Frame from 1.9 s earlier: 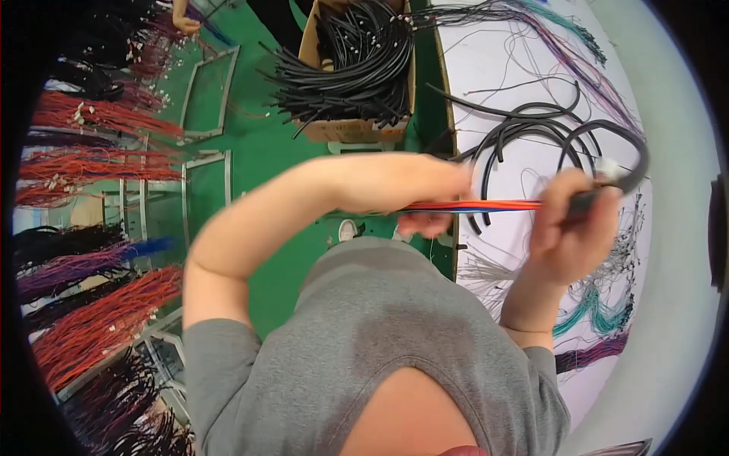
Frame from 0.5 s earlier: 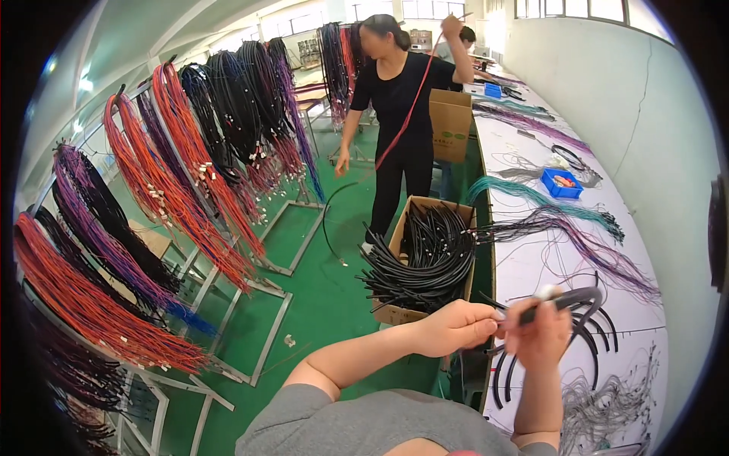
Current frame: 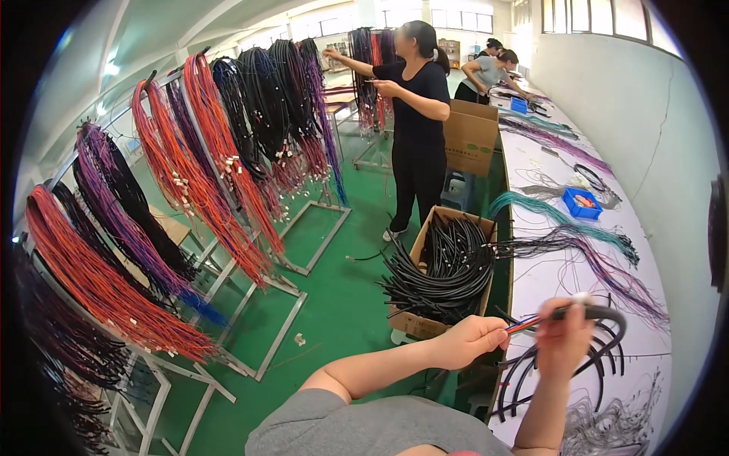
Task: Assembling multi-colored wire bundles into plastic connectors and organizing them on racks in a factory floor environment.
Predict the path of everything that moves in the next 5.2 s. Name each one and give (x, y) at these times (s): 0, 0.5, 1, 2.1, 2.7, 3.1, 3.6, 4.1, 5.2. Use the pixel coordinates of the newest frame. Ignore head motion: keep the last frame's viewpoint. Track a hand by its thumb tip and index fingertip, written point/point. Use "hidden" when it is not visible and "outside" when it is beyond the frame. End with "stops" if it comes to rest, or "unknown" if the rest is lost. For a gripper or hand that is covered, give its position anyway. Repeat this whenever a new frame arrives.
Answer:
black-sleeved multicolored wire bundle: (575, 312) (549, 324) (522, 331) (493, 319) (485, 337) (473, 333) (467, 341) (476, 340) (461, 336)
left hand: (508, 333)/(510, 345) (491, 339)/(489, 354) (478, 345)/(472, 357) (409, 319)/(425, 343) (417, 341)/(436, 368) (402, 345)/(413, 365) (401, 346)/(399, 361) (414, 342)/(430, 327) (425, 302)/(444, 331)
right hand: (576, 305)/(569, 304) (558, 314)/(555, 311) (493, 336)/(493, 331) (545, 312)/(533, 305) (503, 328)/(487, 325) (499, 320)/(473, 321) (496, 330)/(470, 329) (493, 331)/(481, 330) (439, 328)/(443, 323)

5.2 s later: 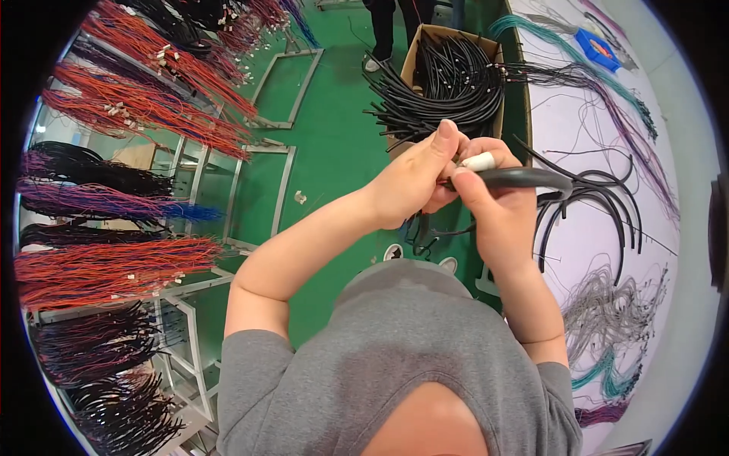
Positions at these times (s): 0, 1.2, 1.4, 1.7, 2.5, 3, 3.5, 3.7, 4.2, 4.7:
black-sleeved multicolored wire bundle: (507, 178) (439, 177) (470, 234) (529, 307) (555, 435) (570, 428) (570, 431) (569, 433) stops
left hand: (444, 123)/(474, 168) (217, 210)/(224, 220) (345, 203)/(346, 197) (502, 311)/(525, 306) (560, 433)/(560, 434) (572, 426)/(573, 425) (569, 431)/(571, 430) (567, 433)/(570, 430) (564, 437)/(566, 437) (571, 435)/(575, 433)
right hand: (474, 165)/(477, 157) (590, 211)/(580, 200) (560, 226)/(543, 214) (547, 300)/(529, 286) (569, 436)/(568, 426) (573, 432)/(571, 431) (572, 437)/(572, 433) stops

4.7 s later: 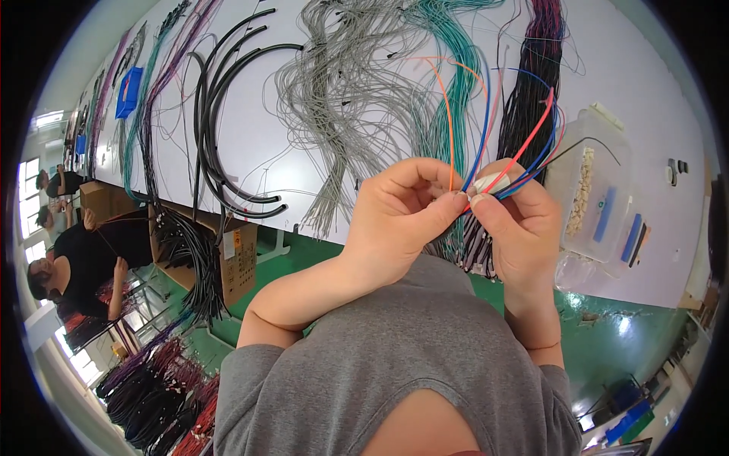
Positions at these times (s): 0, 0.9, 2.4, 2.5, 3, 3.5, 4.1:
black-sleeved multicolored wire bundle: (468, 202) (471, 203) (468, 196) (473, 196) (463, 140) (408, 142) (395, 161)
left hand: (460, 199)/(461, 182) (461, 205)/(463, 188) (398, 57)/(424, 57) (382, 28)/(414, 37) (479, 175)/(487, 184) (490, 234)/(486, 240) (468, 260)/(471, 257)
right hand: (479, 204)/(478, 189) (484, 200)/(482, 189) (460, 151)/(458, 155) (463, 145)/(459, 152) (567, 185)/(570, 182) (603, 182)/(598, 181) (492, 313)/(498, 305)

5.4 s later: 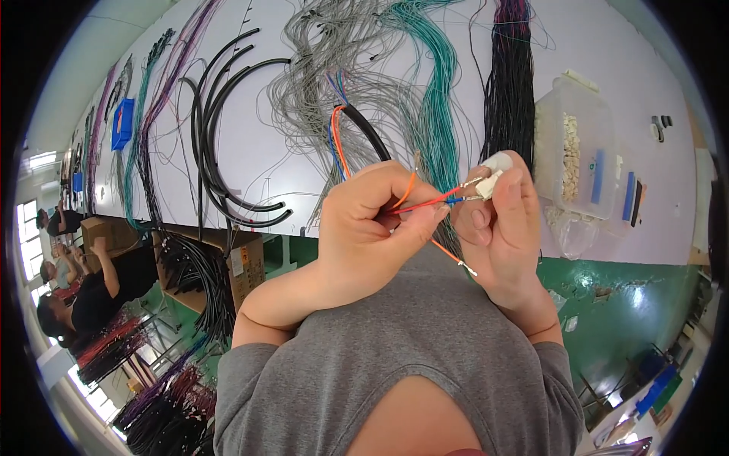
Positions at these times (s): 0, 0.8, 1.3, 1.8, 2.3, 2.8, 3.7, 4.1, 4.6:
black-sleeved multicolored wire bundle: (362, 125) (354, 131) (347, 135) (346, 130) (341, 130) (343, 131) (350, 129) (333, 118) (346, 121)
small white plastic connector: (487, 186) (466, 197) (481, 186) (474, 192) (467, 198) (463, 203) hidden hidden hidden
left hand: (432, 212)/(429, 209) (420, 205)/(428, 204) (430, 226)/(423, 228) (418, 216)/(432, 214) (421, 221)/(426, 228) (437, 211)/(437, 225) (409, 90)/(474, 130) (413, 151)/(414, 150) (401, 170)/(407, 161)
right hand: (510, 169)/(484, 174) (480, 186)/(474, 185) (501, 177)/(486, 168) (490, 178)/(479, 175) (477, 188)/(474, 175) (464, 197)/(464, 184) (435, 179)/(431, 163) (517, 101)/(513, 102) (530, 107)/(517, 107)

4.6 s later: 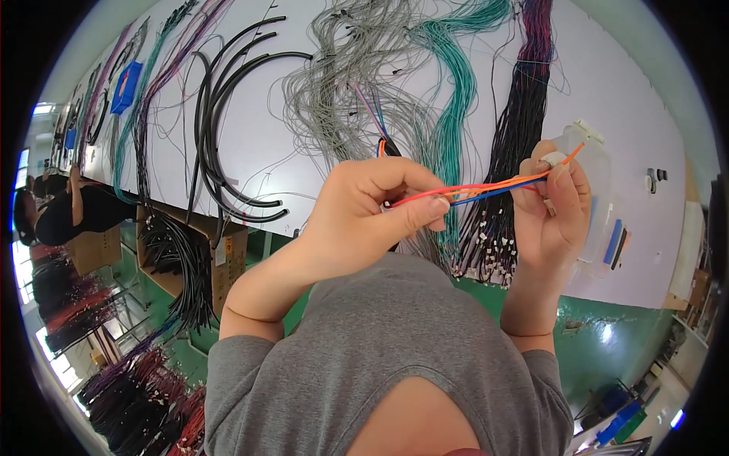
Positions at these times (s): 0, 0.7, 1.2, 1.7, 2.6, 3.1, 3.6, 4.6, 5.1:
black-sleeved multicolored wire bundle: (391, 148) (393, 136) (405, 124) (396, 126) (407, 122) (444, 157) (451, 161) (433, 155) (431, 162)
small white plastic connector: hidden hidden hidden hidden (523, 157) (540, 166) (537, 181) (509, 196) (512, 204)
left hand: (438, 209)/(442, 200) (478, 223)/(489, 206) (477, 206)/(489, 189) (480, 209)/(492, 192) (466, 209)/(475, 194) (454, 205)/(456, 191) (453, 197)/(463, 185) (459, 203)/(464, 191) (457, 209)/(462, 201)
right hand: (559, 173)/(548, 170) (548, 208)/(538, 189) (530, 186)/(528, 180) (545, 177)/(528, 167) (539, 154)/(522, 130) (564, 169)/(546, 139) (550, 190)/(541, 164) (511, 203)/(524, 186) (517, 212)/(531, 190)

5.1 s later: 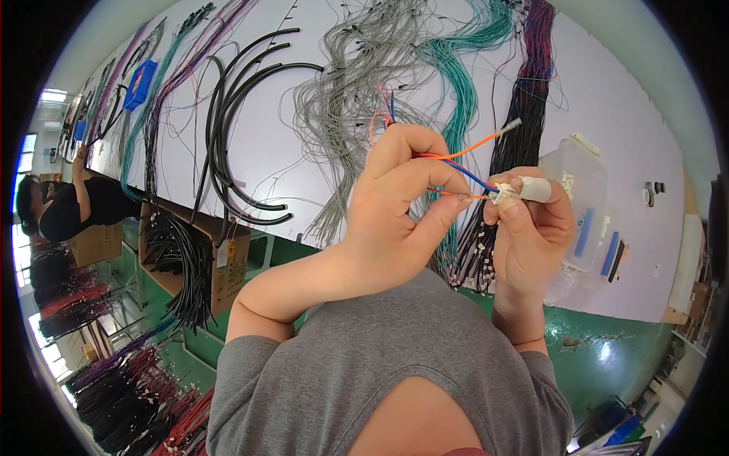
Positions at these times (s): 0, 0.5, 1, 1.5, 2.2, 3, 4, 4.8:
black-sleeved multicolored wire bundle: (431, 157) (394, 127) (388, 134) (444, 197) (421, 149) (408, 161) (399, 161) (474, 160)
small white plastic connector: (503, 195) (501, 196) (489, 195) (535, 204) (580, 228) (557, 228) (558, 236) (488, 226)
left hand: (453, 201)/(458, 192) (457, 200)/(459, 191) (452, 204)/(459, 196) (415, 176)/(423, 128) (501, 205)/(523, 196) (475, 242)/(486, 235) (473, 264)/(490, 244) (476, 225)/(490, 211)
right hand: (508, 202)/(520, 182) (508, 203)/(515, 183) (489, 208)/(498, 188) (531, 206)/(539, 175) (588, 236)/(594, 210) (560, 236)/(568, 216) (572, 240)/(572, 219) (500, 238)/(502, 221)

